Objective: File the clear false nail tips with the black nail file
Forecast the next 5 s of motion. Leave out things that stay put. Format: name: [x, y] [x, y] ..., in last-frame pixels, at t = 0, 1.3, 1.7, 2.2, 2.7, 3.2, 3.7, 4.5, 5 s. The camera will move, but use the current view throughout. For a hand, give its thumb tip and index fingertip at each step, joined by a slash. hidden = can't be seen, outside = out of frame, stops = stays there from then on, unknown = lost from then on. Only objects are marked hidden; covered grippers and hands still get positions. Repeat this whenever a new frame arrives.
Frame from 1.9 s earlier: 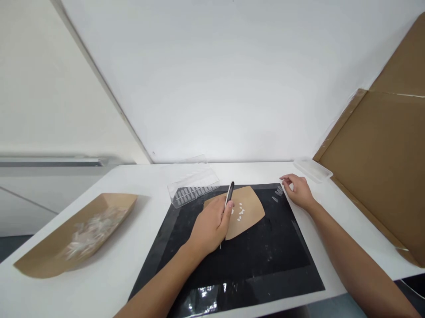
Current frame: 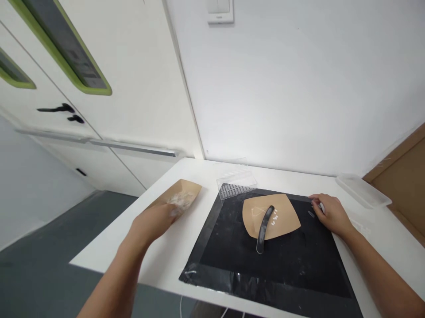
paper tray full of clear nail tips: [175, 202] [187, 217] [194, 211] [196, 210] [195, 214] [298, 256] [328, 255] [319, 254] [319, 254]
paper tray with white clippings: [271, 216] [271, 216] [271, 216] [261, 216] [273, 200] stops
left hand: [178, 213]/[178, 214] [193, 234]/[175, 217] [195, 225]/[189, 230] [194, 227]/[186, 231] [194, 237]/[184, 238] [278, 283]/[267, 283] [301, 259]/[297, 248] [283, 242]/[283, 244] [289, 245]/[286, 243]
right hand: [314, 203]/[309, 199] [310, 207]/[306, 201] [308, 211]/[303, 204] [283, 237]/[283, 234] [292, 216]/[292, 217] [325, 202]/[331, 188] [328, 210]/[331, 194] [304, 259]/[303, 257] [305, 244]/[304, 244]

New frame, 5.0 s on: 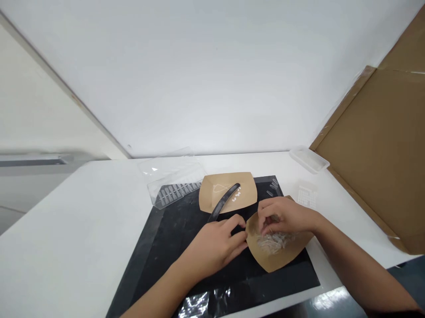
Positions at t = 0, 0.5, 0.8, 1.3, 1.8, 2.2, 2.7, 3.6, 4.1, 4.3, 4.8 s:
black curved nail file: [222, 201] [222, 201] [222, 201] [222, 201] [222, 201] [222, 201] [222, 201] [222, 201] [227, 210] [239, 193] [245, 174]
clear false nail tip: hidden [261, 238] [259, 239] [258, 236] [254, 227] [251, 224] [245, 219] [214, 189] [214, 188] [212, 187] [218, 191]
left hand: [246, 241]/[245, 239] [253, 254]/[249, 240] [252, 243]/[253, 235] [254, 240]/[257, 234] [249, 231]/[251, 231] [248, 228]/[250, 224] [242, 221]/[243, 217] [212, 193]/[210, 190] [211, 193]/[210, 190] [211, 192]/[209, 190] [216, 196]/[212, 194]
right hand: [262, 234]/[262, 234] [264, 247]/[259, 230] [263, 248]/[258, 228] [253, 250]/[254, 232] [264, 241]/[262, 229] [266, 250]/[262, 243] [265, 241]/[261, 240] [235, 215]/[228, 204] [227, 218]/[222, 209] [228, 203]/[229, 200] [244, 170]/[251, 172]

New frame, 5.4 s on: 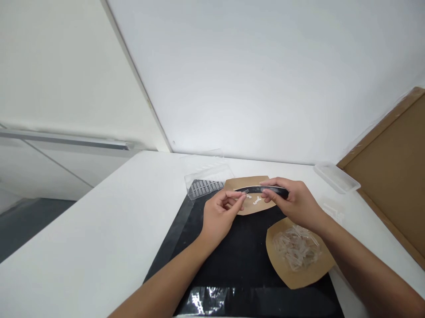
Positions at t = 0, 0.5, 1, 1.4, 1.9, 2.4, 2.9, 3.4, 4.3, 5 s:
black curved nail file: [261, 189] [256, 191] [257, 191] [257, 191] [259, 189] [277, 198] [331, 217] [324, 253] [193, 235] [256, 191]
paper tray full of clear nail tips: [299, 251] [299, 251] [299, 251] [299, 251] [299, 251] [299, 251] [299, 245] [289, 269] [178, 228] [181, 222]
clear false nail tip: [246, 193] [246, 196] [244, 194] [249, 197] [242, 194] [246, 195] [246, 193] [220, 214] outside [260, 207]
left hand: [245, 197]/[241, 196] [246, 199]/[243, 198] [244, 196]/[241, 198] [247, 199]/[245, 198] [244, 197]/[241, 198] [245, 198]/[243, 199] [244, 197]/[242, 196] [216, 223]/[212, 219] outside [253, 211]/[254, 212]
right hand: [265, 191]/[260, 186] [261, 193]/[254, 188] [261, 193]/[255, 188] [262, 193]/[254, 188] [263, 192]/[258, 189] [298, 209]/[274, 210] [339, 235]/[322, 228] [327, 277]/[312, 270] [178, 278]/[173, 259] [260, 210]/[258, 207]

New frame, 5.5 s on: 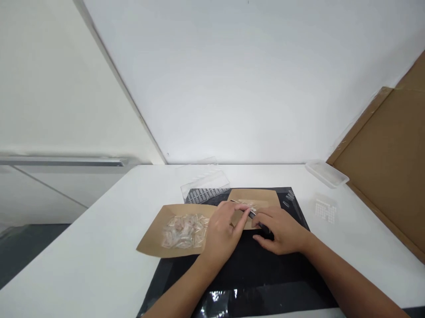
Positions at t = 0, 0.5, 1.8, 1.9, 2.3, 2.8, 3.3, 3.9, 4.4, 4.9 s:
black curved nail file: [252, 216] [255, 197] [236, 207] [237, 207] [238, 209] [239, 212] [234, 214] [242, 222] stops
clear false nail tip: [252, 207] [255, 209] [263, 216] [272, 199] [272, 205] [269, 203] [262, 203] stops
left hand: [248, 210]/[248, 210] [252, 212]/[250, 213] [249, 206]/[251, 209] [246, 206]/[248, 208] [249, 207]/[248, 213] [251, 210]/[248, 211] [248, 209]/[247, 208] [255, 212]/[253, 209] [256, 210]/[257, 207] [255, 209]/[258, 206]
right hand: [259, 233]/[256, 231] [259, 213]/[257, 208] [268, 212]/[266, 213] [276, 202]/[273, 202] [273, 209]/[275, 208] [270, 205]/[271, 201] [267, 207]/[262, 205] [265, 207]/[263, 211] [264, 205]/[264, 212] [263, 202]/[265, 210]

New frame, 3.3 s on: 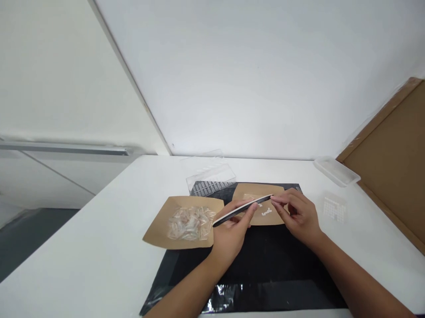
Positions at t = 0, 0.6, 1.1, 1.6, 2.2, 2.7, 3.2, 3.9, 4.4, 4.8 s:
black curved nail file: [242, 208] [249, 217] [250, 215] [250, 215] [251, 214] [251, 212] stops
clear false nail tip: [271, 199] [268, 201] [267, 200] [268, 198] [269, 195] [268, 194] [266, 197] [268, 194] [262, 201] [266, 195]
left hand: [256, 204]/[255, 202] [263, 207]/[260, 204] [264, 205]/[265, 202] [263, 204]/[266, 202] [263, 203]/[265, 198] [261, 202]/[263, 196] [261, 202]/[262, 199] [262, 203]/[265, 198] [261, 201]/[263, 197] [261, 202]/[262, 195]
right hand: [276, 203]/[271, 200] [273, 203]/[271, 207] [271, 201]/[272, 207] [272, 198]/[273, 206] [271, 197]/[273, 204] [270, 197]/[271, 204] stops

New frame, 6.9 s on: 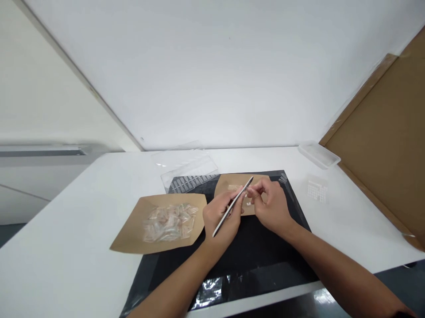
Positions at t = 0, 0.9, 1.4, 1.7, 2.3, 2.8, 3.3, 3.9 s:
clear false nail tip: [248, 188] [248, 187] [249, 185] [249, 184] [251, 182] [249, 189] [259, 182] [282, 173]
right hand: [250, 186]/[252, 194] [250, 189]/[252, 195] [253, 187]/[254, 193] [252, 186]/[253, 193] [253, 184]/[256, 191] [252, 188]/[253, 193] [261, 182]/[264, 183] [283, 175]/[285, 174]

